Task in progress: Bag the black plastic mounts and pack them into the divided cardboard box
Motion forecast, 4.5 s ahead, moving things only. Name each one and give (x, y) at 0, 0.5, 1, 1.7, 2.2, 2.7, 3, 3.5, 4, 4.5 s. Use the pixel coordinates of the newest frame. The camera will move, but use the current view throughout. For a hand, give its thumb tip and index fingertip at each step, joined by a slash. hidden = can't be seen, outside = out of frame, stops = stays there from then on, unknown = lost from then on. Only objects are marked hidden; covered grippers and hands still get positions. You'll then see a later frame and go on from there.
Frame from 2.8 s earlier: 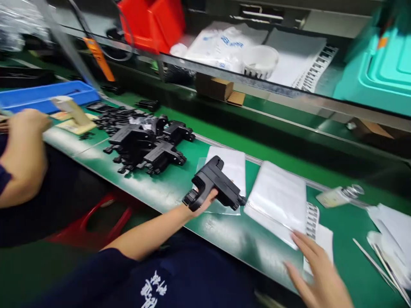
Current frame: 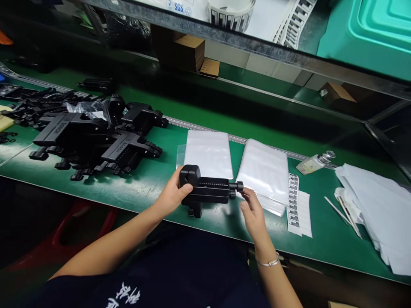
black plastic mount: (207, 189) (219, 187) (226, 188) (218, 183) (225, 201) (233, 195) (224, 187) (199, 197) (201, 184) (209, 186)
left hand: (193, 184)/(193, 171) (201, 172)/(207, 170) (210, 185)/(211, 169) (198, 166)/(206, 160) (222, 171)/(226, 174) (210, 213)/(222, 180) (200, 178)/(211, 178) (205, 170)/(216, 176) (202, 171)/(198, 165) (277, 220)/(280, 215)
right hand: (243, 199)/(238, 188) (243, 193)/(241, 188) (247, 189)/(242, 185) (237, 192)/(235, 177) (231, 211)/(232, 192) (252, 206)/(242, 186) (243, 191)/(240, 186) (204, 210)/(211, 190) (305, 223)/(306, 227) (299, 225)/(297, 230)

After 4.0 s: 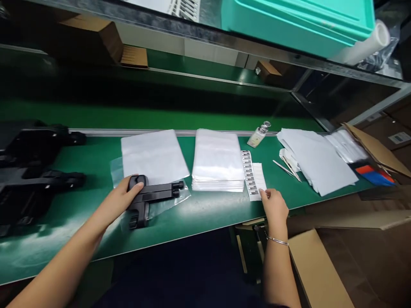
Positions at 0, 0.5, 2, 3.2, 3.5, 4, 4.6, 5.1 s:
black plastic mount: (151, 195) (155, 195) (151, 194) (157, 208) (157, 207) (165, 206) (170, 198) (198, 187)
small barcode sticker: hidden hidden (236, 185) (168, 207) (167, 207) (170, 207) (177, 193) (203, 188)
left hand: (145, 181)/(142, 176) (236, 198)/(239, 192) (131, 186)/(140, 173) (151, 210)/(157, 191) (156, 221)/(169, 211) (162, 220)/(173, 218) (154, 191)/(160, 181) (171, 226)/(174, 204)
right hand: (261, 189)/(264, 192) (257, 193)/(257, 197) (238, 184)/(238, 184) (172, 199)/(175, 204) (172, 199)/(175, 204) (183, 201)/(182, 189) (187, 198)/(185, 184) (211, 184)/(209, 180)

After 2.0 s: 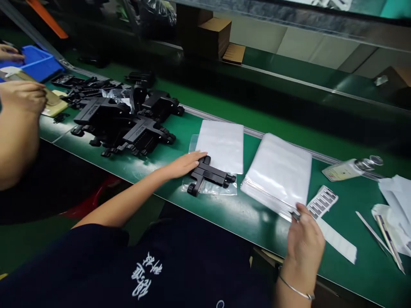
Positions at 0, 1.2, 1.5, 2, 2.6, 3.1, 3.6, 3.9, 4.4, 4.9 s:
black plastic mount: (209, 175) (209, 189) (210, 189) (216, 192) (226, 188) (255, 193) (260, 198) (269, 220) (250, 212) (215, 198)
clear plastic bag: (211, 181) (211, 181) (211, 181) (211, 181) (211, 181) (207, 177) (195, 170) (194, 162) (186, 159) (188, 160)
small barcode sticker: (295, 216) (218, 193) (217, 193) (220, 195) (232, 187) (258, 197) hidden hidden hidden (218, 194)
left hand: (200, 161)/(207, 154) (204, 188)/(214, 175) (206, 199)/(217, 197) (211, 202)/(218, 205) (210, 173)/(217, 168) (211, 209)/(219, 192) (184, 190)/(197, 189) (185, 180)/(193, 178) (202, 181)/(198, 183) (204, 188)/(200, 192)
right hand: (300, 216)/(297, 215) (223, 189)/(224, 195) (224, 189)/(224, 195) (231, 196)/(233, 185) (239, 197)/(241, 183) (270, 199)/(265, 192) (271, 202)/(260, 192) (270, 207)/(252, 197) (256, 204)/(246, 192) (228, 204)/(229, 193)

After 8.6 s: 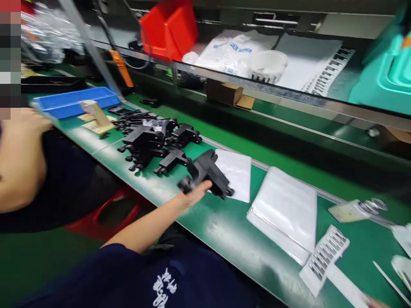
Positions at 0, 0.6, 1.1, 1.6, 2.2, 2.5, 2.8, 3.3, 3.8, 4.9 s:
black plastic mount: (207, 173) (217, 209) (222, 210) (216, 210) (223, 210) (214, 214) (216, 218) (227, 202) (231, 200) (222, 184)
left hand: (212, 179)/(220, 176) (215, 195)/(217, 192) (214, 202)/(217, 191) (216, 192)/(218, 200) (209, 211)/(217, 195) (208, 196)/(214, 192) (205, 226)/(212, 205) (214, 186)/(218, 184) (218, 194)/(219, 181) (205, 165)/(215, 174)

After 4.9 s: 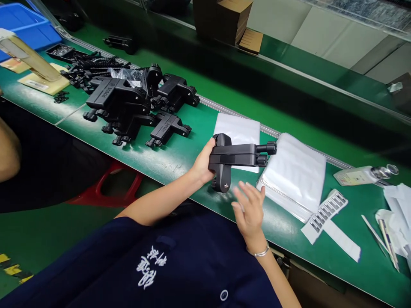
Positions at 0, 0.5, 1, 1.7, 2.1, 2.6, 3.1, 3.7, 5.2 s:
black plastic mount: (234, 158) (253, 188) (251, 186) (246, 181) (225, 185) (225, 174) (225, 165) (225, 165) (231, 183)
strip of barcode labels: (326, 215) (326, 215) (326, 215) (326, 215) (326, 215) (329, 220) (330, 219) (340, 225) (329, 212)
left hand: (214, 136)/(225, 146) (243, 190)/(256, 155) (242, 190)/(253, 158) (226, 166)/(234, 170) (232, 162)/(241, 168) unknown
right hand: (235, 202)/(237, 188) (265, 184)/(250, 177) (267, 190)/(258, 183) (267, 187)/(264, 184) (234, 197)/(241, 180) (338, 233)/(329, 234) (335, 240)/(324, 235) (343, 249)/(338, 243) (242, 179)/(243, 186)

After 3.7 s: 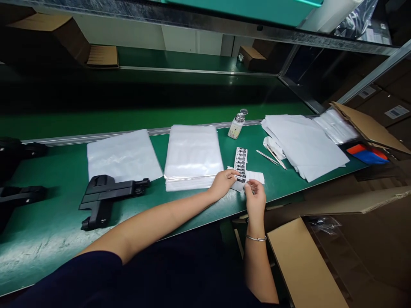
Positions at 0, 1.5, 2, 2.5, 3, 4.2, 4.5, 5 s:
black plastic mount: (109, 195) (125, 207) (122, 209) (122, 209) (120, 210) (118, 209) (132, 193) (143, 185)
small barcode sticker: hidden (128, 204) (128, 205) (127, 205) (125, 205) (122, 208) (135, 197) (146, 190)
left hand: (237, 179)/(241, 176) (115, 207)/(123, 189) (114, 207)/(123, 189) (115, 207)/(123, 189) (112, 208)/(119, 190) (96, 192)/(111, 188) (125, 194)/(131, 184) (118, 191)/(125, 190)
right hand: (246, 184)/(246, 181) (130, 196)/(137, 201) (130, 196)/(136, 201) (129, 196)/(136, 201) (128, 197)/(135, 201) (136, 209)/(129, 191) (153, 203)/(142, 183) (163, 197)/(159, 175)

